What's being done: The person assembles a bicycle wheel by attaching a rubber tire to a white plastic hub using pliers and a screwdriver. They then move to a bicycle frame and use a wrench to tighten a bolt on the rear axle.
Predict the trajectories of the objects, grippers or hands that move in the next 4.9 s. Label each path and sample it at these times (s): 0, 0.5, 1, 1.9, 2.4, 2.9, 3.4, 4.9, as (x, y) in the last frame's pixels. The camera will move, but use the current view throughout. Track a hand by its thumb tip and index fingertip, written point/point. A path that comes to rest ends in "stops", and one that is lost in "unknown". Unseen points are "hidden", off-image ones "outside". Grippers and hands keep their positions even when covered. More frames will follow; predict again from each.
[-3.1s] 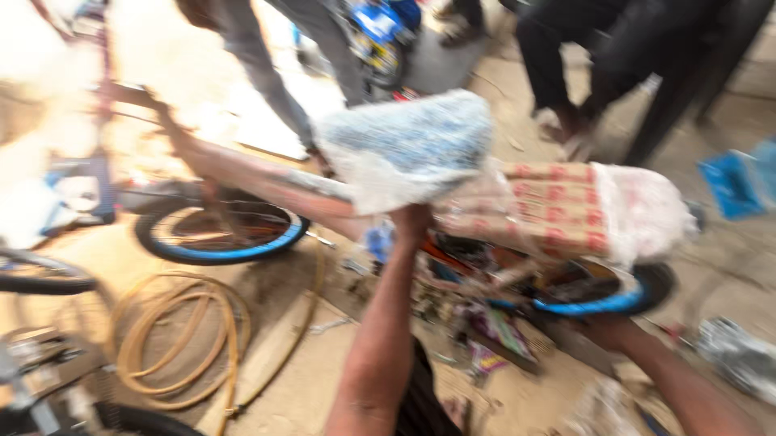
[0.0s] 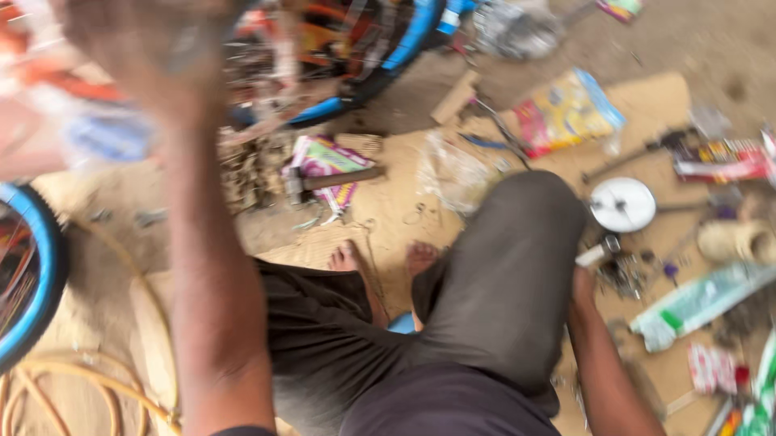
orange bicycle with blue rims in packing wrap: (152, 91) (89, 84) (67, 74) (64, 87) (86, 97) (91, 96) (78, 82) (50, 66)
long silver combination wrench: (592, 254) (434, 86) (373, 78) (336, 53) (310, 70) (272, 78) (284, 118) (273, 120)
left hand: (212, 20)/outside outside outside (163, 12)/outside (194, 29)/outside (208, 22)/outside (163, 23)/outside outside
right hand: (561, 239)/(560, 241) (445, 98)/(431, 79) (389, 94)/(393, 86) (378, 45)/(376, 56) (342, 89)/(344, 92) (307, 108)/(311, 105) (259, 174)/(255, 164) (271, 189)/(263, 174)

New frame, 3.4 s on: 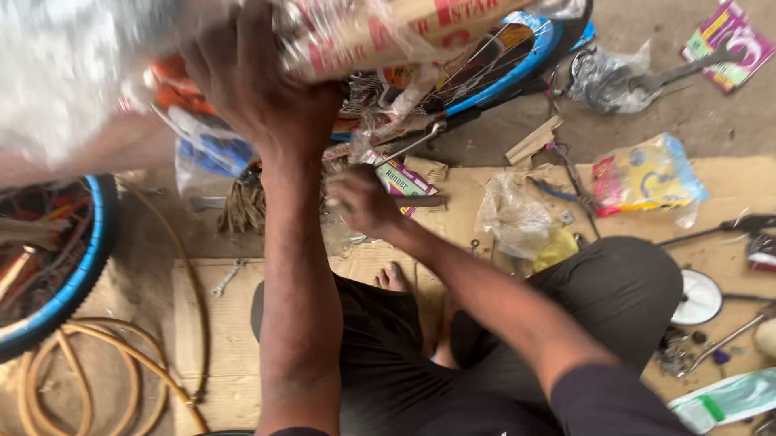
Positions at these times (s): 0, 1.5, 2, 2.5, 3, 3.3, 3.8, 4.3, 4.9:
orange bicycle with blue rims in packing wrap: (212, 103) (200, 93) (194, 94) (203, 110) stops
long silver combination wrench: (390, 157) (377, 158) (484, 98) (435, 172) (464, 174) stops
black bicycle kickstand: (497, 102) (497, 102) (497, 102) (497, 102) (460, 143) (458, 137) (451, 134) (447, 132) (431, 132)
left hand: (302, 52)/(276, 5) (305, 10)/outside (282, 32)/outside (294, 43)/outside (291, 44)/outside (301, 42)/outside (294, 46)/outside (299, 54)/(273, 7) (290, 50)/(262, 3)
right hand: (335, 194)/(333, 183) (344, 210)/(338, 193) (527, 73)/(533, 60) (423, 177)/(426, 170) (432, 102)/(441, 100) (421, 116)/(432, 116) (449, 121)/(440, 117) (433, 127)/(431, 133) (446, 125)/(439, 115)

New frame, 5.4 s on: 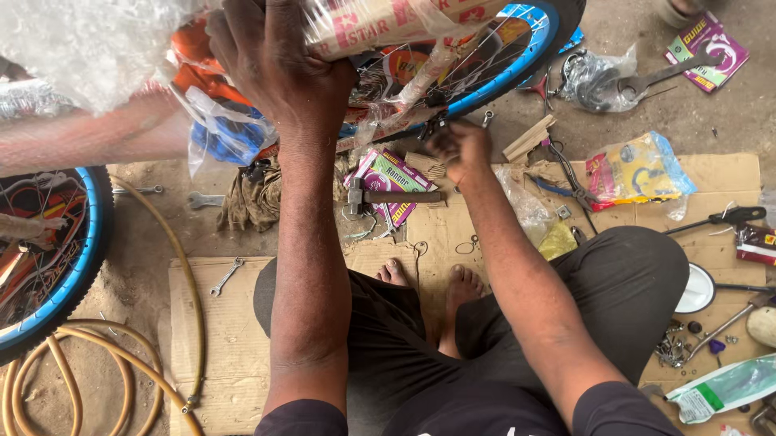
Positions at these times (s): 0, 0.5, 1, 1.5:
left hand: (322, 17)/outside (327, 30)/outside (318, 20)/outside (315, 33)/(293, 9)
right hand: (452, 116)/(446, 112) (458, 103)/(442, 113) (443, 95)/(434, 104) (439, 105)/(443, 103)

